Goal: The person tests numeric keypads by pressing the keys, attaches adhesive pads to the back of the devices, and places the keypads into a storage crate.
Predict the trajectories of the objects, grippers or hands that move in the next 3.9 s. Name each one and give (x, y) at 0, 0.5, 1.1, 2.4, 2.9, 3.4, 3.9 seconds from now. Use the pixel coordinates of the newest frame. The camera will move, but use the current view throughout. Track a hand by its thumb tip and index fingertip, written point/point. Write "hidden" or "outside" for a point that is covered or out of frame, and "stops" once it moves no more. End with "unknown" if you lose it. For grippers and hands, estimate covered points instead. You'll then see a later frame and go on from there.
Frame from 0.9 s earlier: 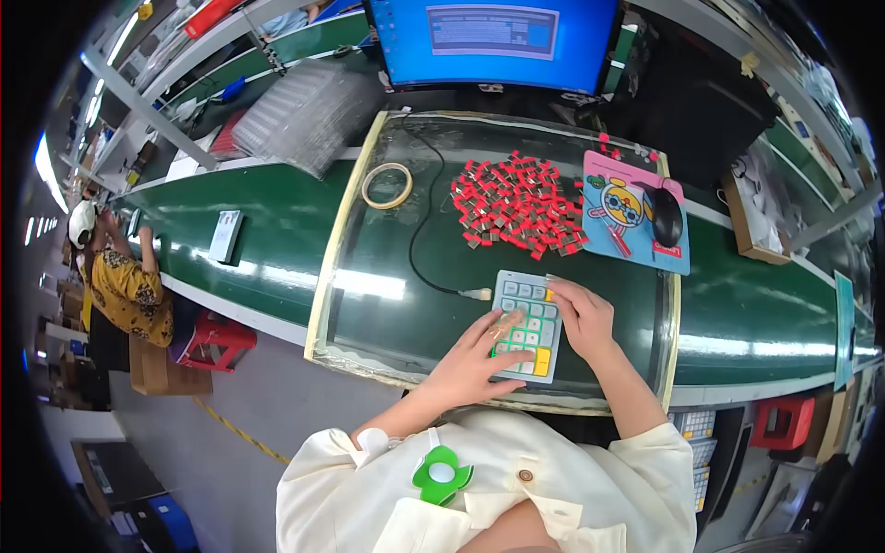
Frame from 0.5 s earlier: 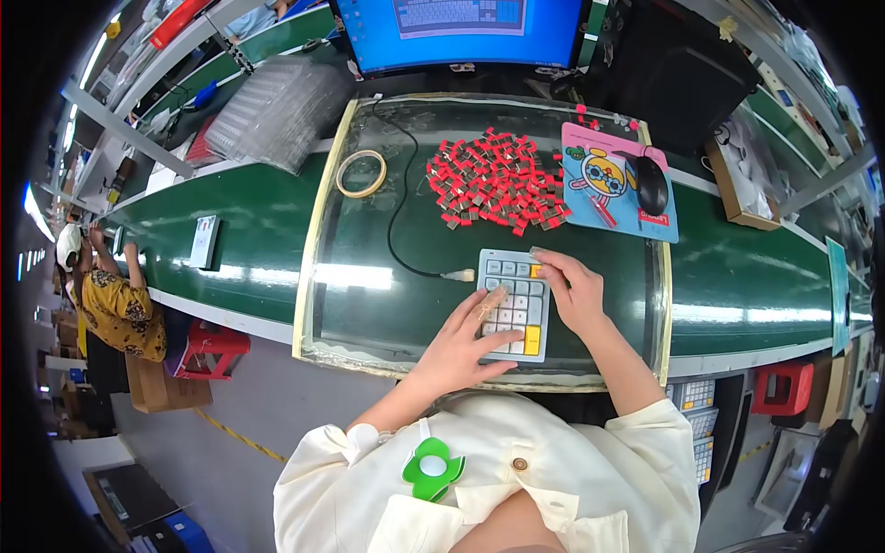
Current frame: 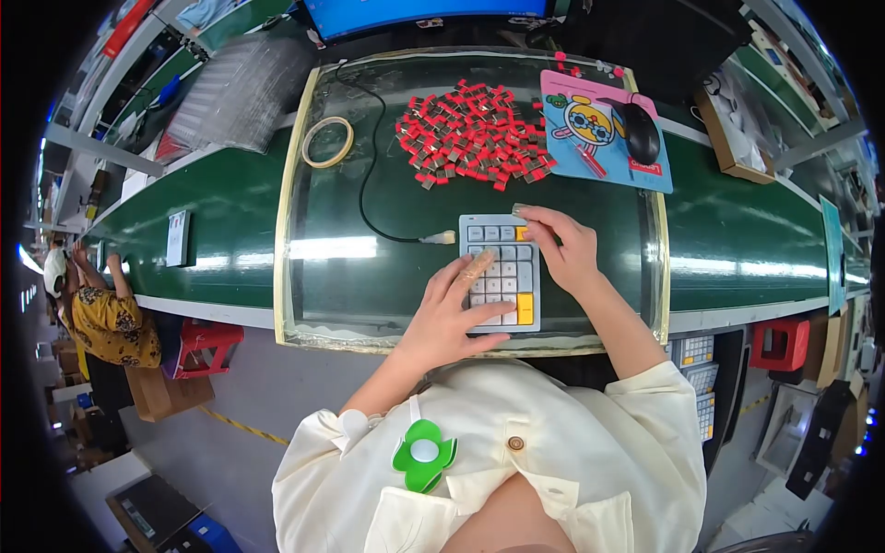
black USB cable with pale connector: (366, 180) (366, 180) (366, 180) (391, 152) (377, 153) (386, 135) (296, 196)
small red USB receiver: (519, 210) (517, 210) (516, 209) (472, 213) (475, 220) (468, 208) (428, 269)
right hand: (529, 227)/(523, 211) (529, 228)/(523, 211) (530, 228)/(524, 209) (482, 227)/(487, 216) (482, 239)/(486, 228) (607, 126)/(622, 109) unknown

